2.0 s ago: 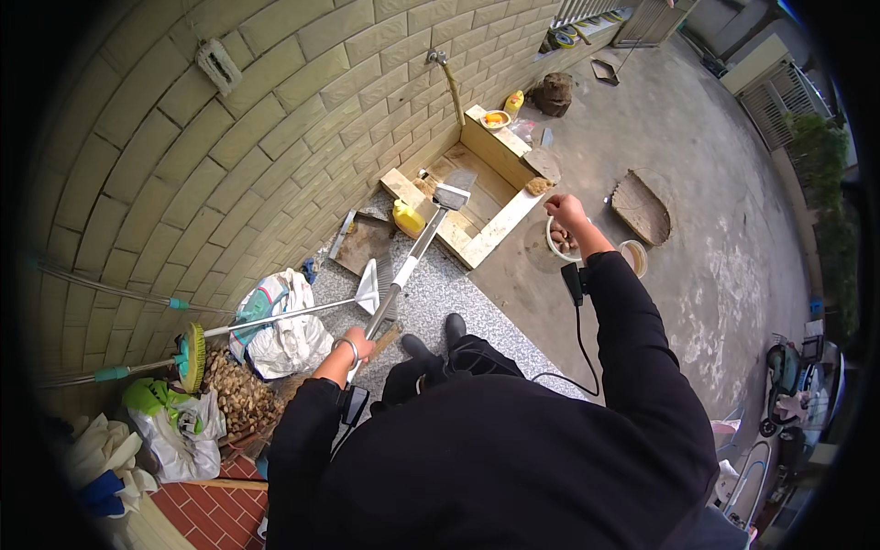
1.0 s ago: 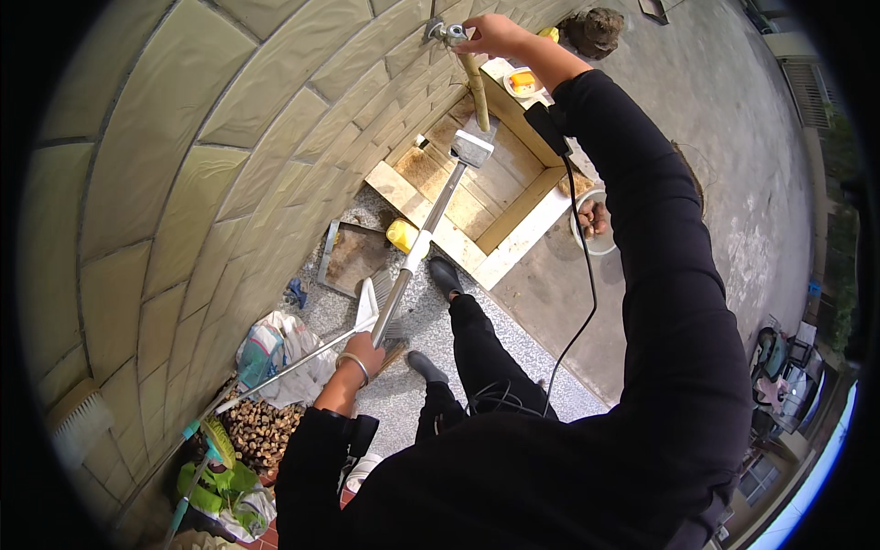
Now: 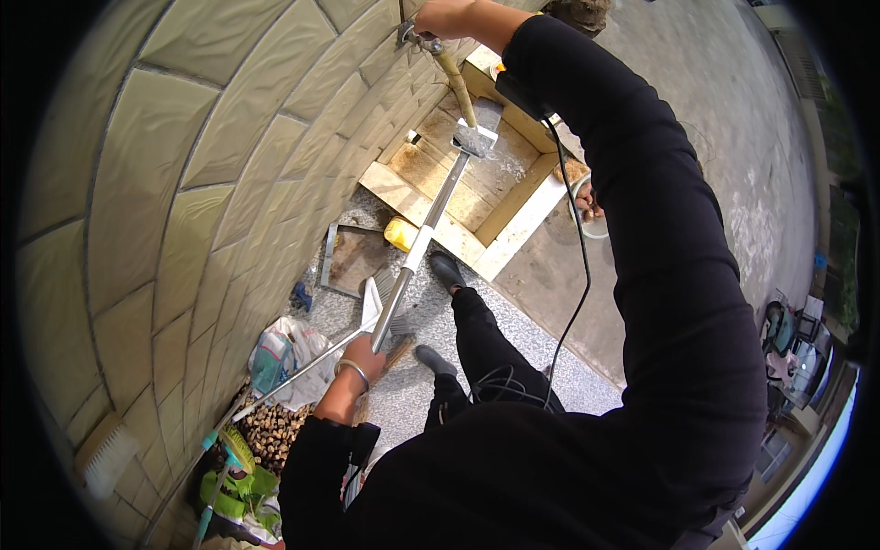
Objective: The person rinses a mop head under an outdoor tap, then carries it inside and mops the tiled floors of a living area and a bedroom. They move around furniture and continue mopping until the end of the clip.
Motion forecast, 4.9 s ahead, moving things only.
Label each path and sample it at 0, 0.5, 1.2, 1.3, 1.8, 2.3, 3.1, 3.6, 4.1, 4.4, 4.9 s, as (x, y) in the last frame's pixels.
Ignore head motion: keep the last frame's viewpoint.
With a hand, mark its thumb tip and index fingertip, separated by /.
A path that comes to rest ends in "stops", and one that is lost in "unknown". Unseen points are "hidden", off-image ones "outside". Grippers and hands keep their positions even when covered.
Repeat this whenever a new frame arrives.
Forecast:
flat mop with metal pole: (411, 263) (412, 290) (401, 279) (394, 295) (390, 331) (421, 310) (416, 321) (405, 308) (404, 294) (402, 277) (402, 285)
left hand: (380, 351)/(373, 347) (375, 376)/(366, 370) (362, 365)/(355, 364) (356, 389)/(347, 386) (358, 426)/(349, 420) (396, 384)/(386, 383) (379, 468)/(368, 466) (391, 382)/(382, 378) (384, 368)/(374, 363) (385, 333)/(375, 329) (383, 343)/(374, 337)
right hand: (411, 37)/(428, 28) (405, 50)/(423, 39) (396, 48)/(416, 39) (396, 47)/(415, 39) (390, 46)/(412, 43) (448, 204)/(469, 205) (417, 267)/(416, 271) (409, 263)/(407, 268) (403, 263)/(400, 269) (465, 133)/(468, 125) (410, 56)/(411, 43)

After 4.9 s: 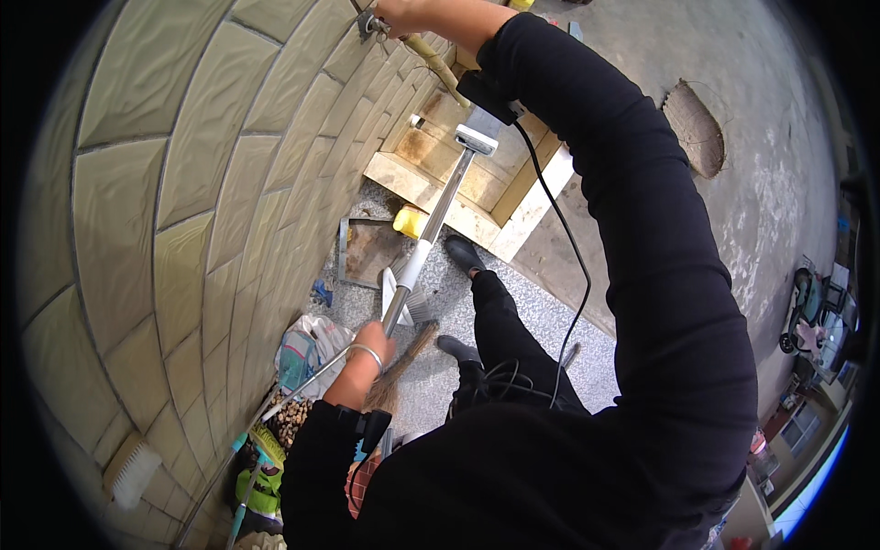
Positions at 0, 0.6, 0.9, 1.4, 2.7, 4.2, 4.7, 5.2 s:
flat mop with metal pole: (407, 279) (406, 274) (404, 268) (392, 317) (411, 334) (422, 321) (409, 330) (433, 312)
left hand: (391, 340)/(383, 334) (389, 328)/(382, 327) (386, 327)/(380, 323) (373, 386)/(363, 382) (397, 400)/(384, 397) (372, 481)/(361, 477) (400, 367)/(392, 362) (381, 469)/(370, 465)
right hand: (376, 46)/(377, 32) (378, 35)/(378, 25) (379, 33)/(379, 23) (377, 32)/(378, 23) (385, 26)/(384, 27) (429, 256)/(427, 261) (410, 295)/(408, 301) (437, 255)/(435, 259)

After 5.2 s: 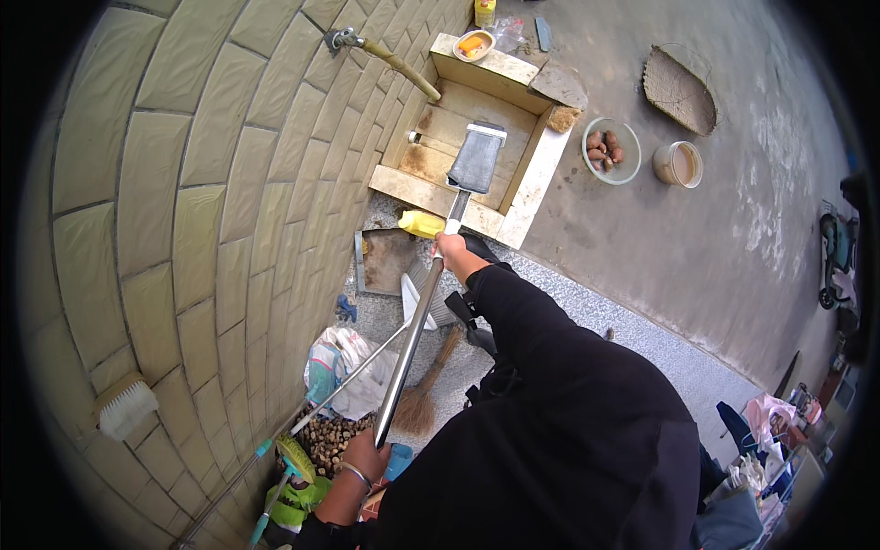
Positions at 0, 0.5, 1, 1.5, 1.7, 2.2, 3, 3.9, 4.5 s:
flat mop with metal pole: (432, 280) (412, 315) (418, 312) (388, 448) (372, 492) outside outside outside outside
left hand: (388, 445)/(377, 442) (399, 390)/(388, 385) (386, 433)/(375, 430) (389, 471)/(383, 465) (367, 520)/(365, 521) outside outside (636, 539)/(635, 537) (674, 515)/(674, 513)
right hand: (435, 235)/(435, 240) (412, 274)/(412, 280) (425, 259)/(423, 266) (414, 420)/(379, 417) (391, 469)/(380, 466) outside outside outside outside

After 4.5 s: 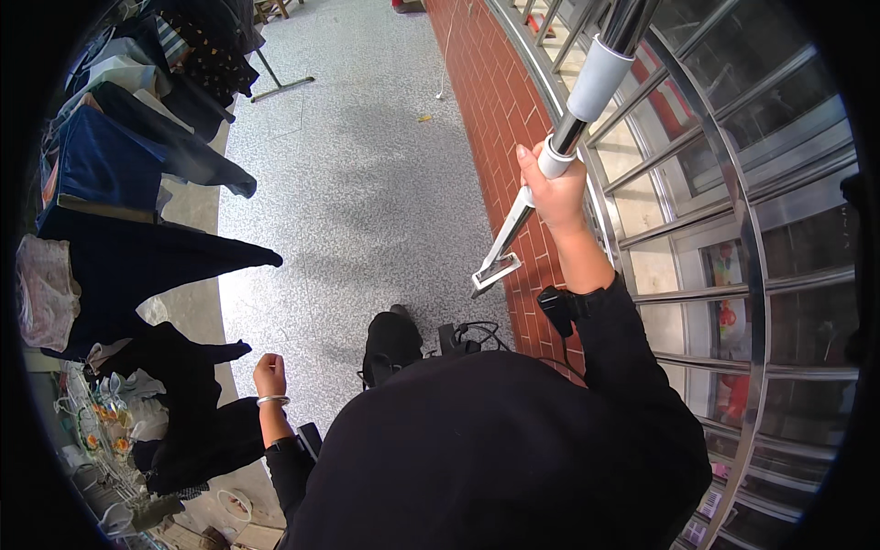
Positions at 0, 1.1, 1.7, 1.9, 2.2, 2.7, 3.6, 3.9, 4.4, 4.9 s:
flat mop with metal pole: (567, 135) outside outside outside outside outside outside outside outside outside
left hand: (279, 357)/(278, 361) outside outside outside outside outside outside outside outside outside
right hand: (520, 152)/(530, 164) outside outside outside outside outside outside outside stops

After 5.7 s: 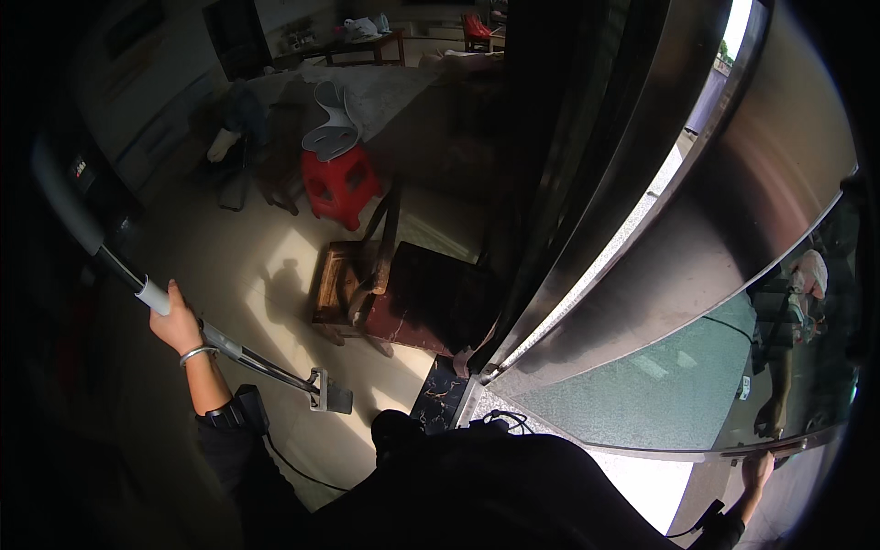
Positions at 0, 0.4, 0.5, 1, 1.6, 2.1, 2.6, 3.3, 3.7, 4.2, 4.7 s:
flat mop with metal pole: (204, 329) (182, 203) (175, 200) (165, 204) (187, 243) (169, 207) (126, 191) (104, 198) (111, 197) (111, 185) (115, 177)
steel door with glass lattice panel: (715, 364) (691, 390) (691, 399) (678, 429) (550, 423) (499, 431) (290, 268) (290, 268) hidden hidden hidden
left hand: (171, 277)/(177, 290) (174, 168)/(172, 181) (170, 165)/(167, 178) (162, 174)/(161, 173) (165, 161)/(161, 171) (155, 158)/(158, 159) (124, 171)/(120, 180) (101, 197)/(99, 199) (85, 181)/(87, 186) (77, 182)/(77, 185) (87, 168)/(86, 172)
right hand: (755, 458)/(756, 455) (730, 526)/(733, 528) (721, 545)/(724, 546) outside outside outside outside (140, 229)/(143, 242) (136, 206)/(133, 211) (134, 197)/(133, 200) (137, 190)/(136, 193)

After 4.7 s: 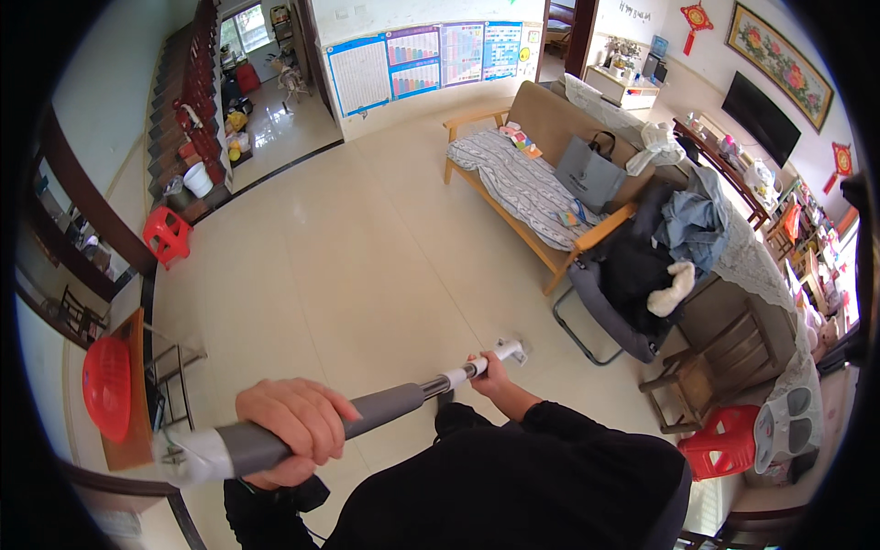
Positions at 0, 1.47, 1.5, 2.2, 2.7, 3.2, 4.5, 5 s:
flat mop with metal pole: (465, 373) (378, 44) (380, 43) (453, 24) (502, 23) (544, 20) (564, 15) (548, 13)
left hand: (307, 460)/(292, 458) (346, 9)/(347, 7) (349, 7)/(350, 6) outside outside outside outside outside
right hand: (480, 352)/(474, 355) (381, 76)/(381, 79) (385, 73)/(385, 77) (460, 48)/(459, 48) (505, 40)/(503, 40) (547, 39)/(546, 39) (556, 29)/(557, 29) (541, 26)/(542, 26)

